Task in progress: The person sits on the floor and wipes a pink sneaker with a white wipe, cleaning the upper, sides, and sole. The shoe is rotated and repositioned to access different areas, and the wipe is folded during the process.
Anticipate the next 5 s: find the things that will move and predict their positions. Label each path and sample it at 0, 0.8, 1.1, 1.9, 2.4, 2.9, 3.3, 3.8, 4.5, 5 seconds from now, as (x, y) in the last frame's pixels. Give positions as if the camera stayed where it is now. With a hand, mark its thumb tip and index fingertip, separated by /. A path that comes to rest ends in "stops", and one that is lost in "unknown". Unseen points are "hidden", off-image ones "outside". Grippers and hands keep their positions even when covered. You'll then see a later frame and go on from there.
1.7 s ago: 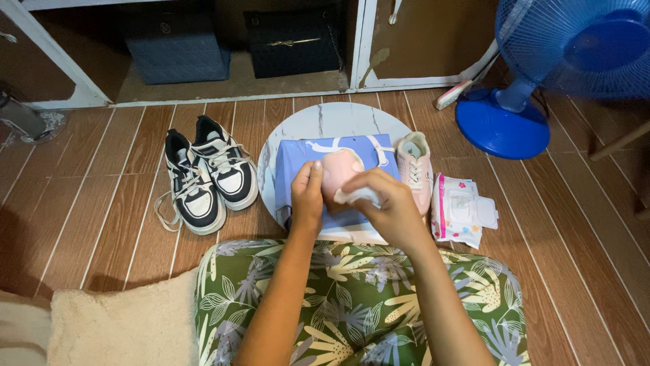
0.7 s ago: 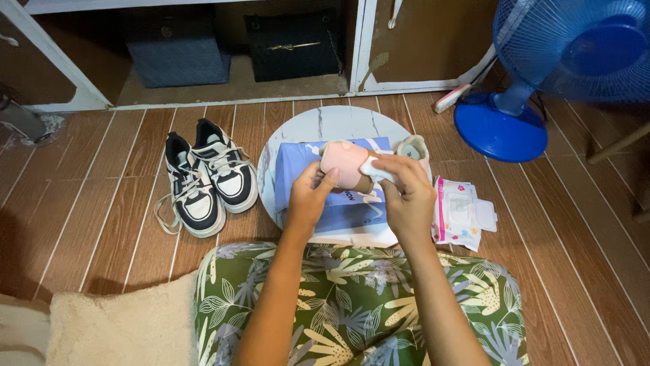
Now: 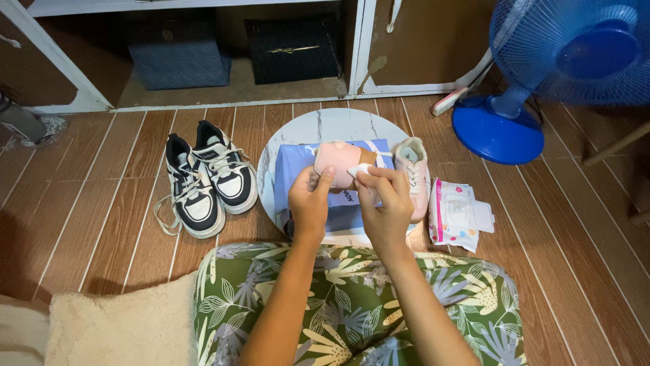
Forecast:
pink sneaker with brown sole: (341, 166) (346, 163) (345, 161) (341, 159) (338, 155) (340, 153) (337, 153) (343, 154) stops
white wet wipe: (361, 171) (366, 166) (364, 165) (362, 169) (353, 180) (342, 171) (335, 181) (345, 169) (353, 176) (359, 168)
left hand: (329, 169)/(331, 167) (331, 160)/(335, 161) (326, 159)/(335, 162) (321, 157)/(330, 160) (319, 157)/(328, 160) (323, 158)/(329, 160) (318, 158)/(324, 159) (326, 162)/(331, 160) stops
right hand: (359, 182)/(363, 176) (366, 178)/(369, 170) (363, 176)/(367, 172) (353, 178)/(359, 176) (348, 185)/(352, 183) (337, 173)/(340, 165) (331, 186)/(332, 178) (340, 174)/(343, 168) (351, 178)/(355, 175) (353, 171)/(360, 166)

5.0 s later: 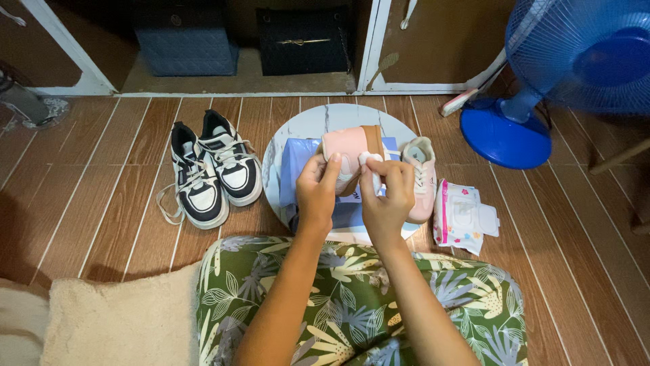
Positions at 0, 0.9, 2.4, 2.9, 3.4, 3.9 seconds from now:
white wet wipe: (370, 164) (357, 180) (362, 181) (400, 149) (370, 156) (365, 167)
right hand: (364, 167)/(371, 162) (352, 187)/(356, 184) (361, 188)/(363, 185) (397, 152)/(403, 150) (361, 175)/(365, 166) (357, 187)/(360, 179)

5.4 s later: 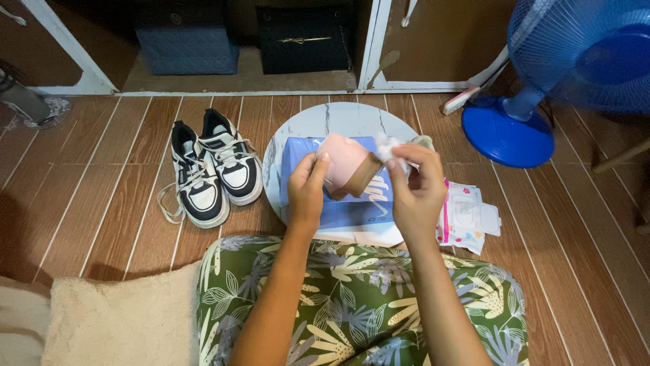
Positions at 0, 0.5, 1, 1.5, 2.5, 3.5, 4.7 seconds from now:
pink sneaker with brown sole: (347, 166) (345, 167) (347, 169) (341, 177) (348, 183) (350, 191) (341, 185)
white wet wipe: (389, 149) (368, 170) (373, 165) (369, 178) (372, 171) (349, 165) (368, 177)
left hand: (323, 156)/(334, 157) (326, 156)/(334, 158) (322, 158)/(331, 160) (312, 158)/(325, 162) (324, 161)/(334, 167) (340, 165)/(346, 167) (310, 164)/(325, 167)
right hand: (390, 163)/(396, 153) (365, 175)/(368, 165) (378, 171)/(381, 165) (373, 181)/(374, 173) (373, 176)/(375, 170) (357, 169)/(359, 160) (371, 182)/(372, 178)

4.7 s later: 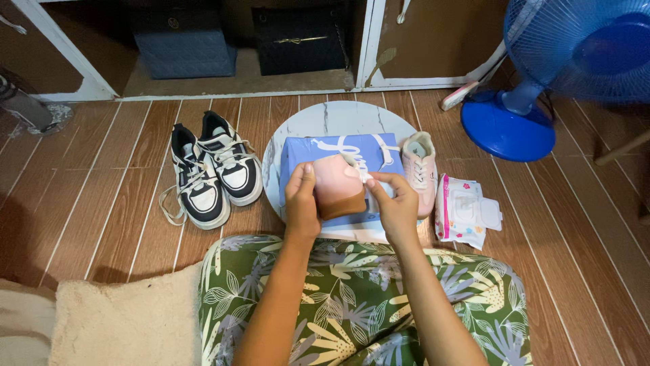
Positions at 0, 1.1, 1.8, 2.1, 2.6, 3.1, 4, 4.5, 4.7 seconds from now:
white wet wipe: (366, 177) (331, 176) (366, 182) (365, 182) (322, 193) (341, 187) (374, 177) (338, 178) (338, 179)
left hand: (307, 165)/(322, 168) (306, 168)/(316, 169) (295, 170)/(306, 169) (294, 169)/(305, 170) (292, 171)/(303, 171) (292, 173)/(303, 172) (295, 174)/(306, 175) stops
right hand: (369, 182)/(370, 178) (337, 190)/(338, 182) (370, 181)/(369, 177) (368, 183)/(367, 179) (329, 198)/(328, 192) (348, 192)/(346, 185) (378, 178)/(379, 175) (345, 183)/(345, 174) (346, 183)/(343, 172)

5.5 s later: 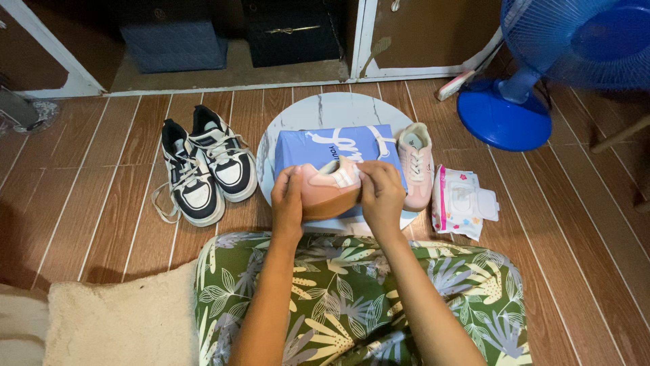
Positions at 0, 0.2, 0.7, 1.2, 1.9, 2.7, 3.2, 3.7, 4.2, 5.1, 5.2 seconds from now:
white wet wipe: (359, 173) (359, 169) (331, 174) (348, 175) (362, 177) (331, 177) (354, 173) (347, 178) (322, 180) stops
right hand: (365, 174)/(361, 166) (368, 173)/(364, 167) (343, 178)/(339, 169) (360, 175)/(358, 169) (368, 179)/(366, 172) (341, 183)/(338, 172) (363, 173)/(362, 167) (355, 183)/(355, 176) (331, 183)/(328, 175) stops

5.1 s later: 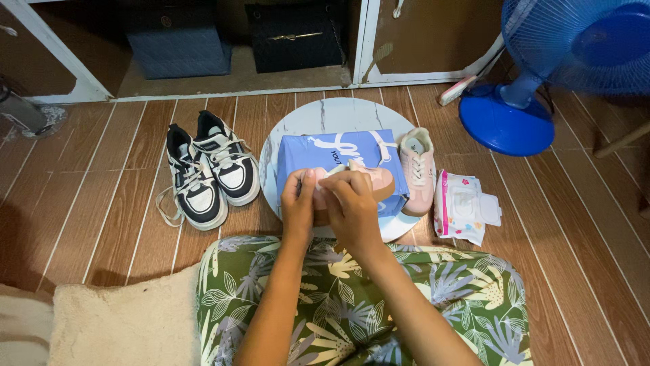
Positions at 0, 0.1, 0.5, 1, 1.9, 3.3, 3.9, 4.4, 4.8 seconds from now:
white wet wipe: (320, 186) (320, 185) (343, 186) (353, 187) (375, 179) (343, 184) (328, 190) (340, 187) (361, 187)
left hand: (308, 172)/(317, 177) (309, 172)/(317, 176) (306, 174)/(314, 177) (295, 175)/(305, 177) stops
right hand: (328, 193)/(324, 182) (331, 190)/(326, 181) (342, 184)/(340, 176) (360, 189)/(356, 181) (377, 180)/(378, 176) (346, 189)/(347, 180) (335, 199)/(335, 189) (346, 197)/(346, 189) (364, 191)/(364, 183)

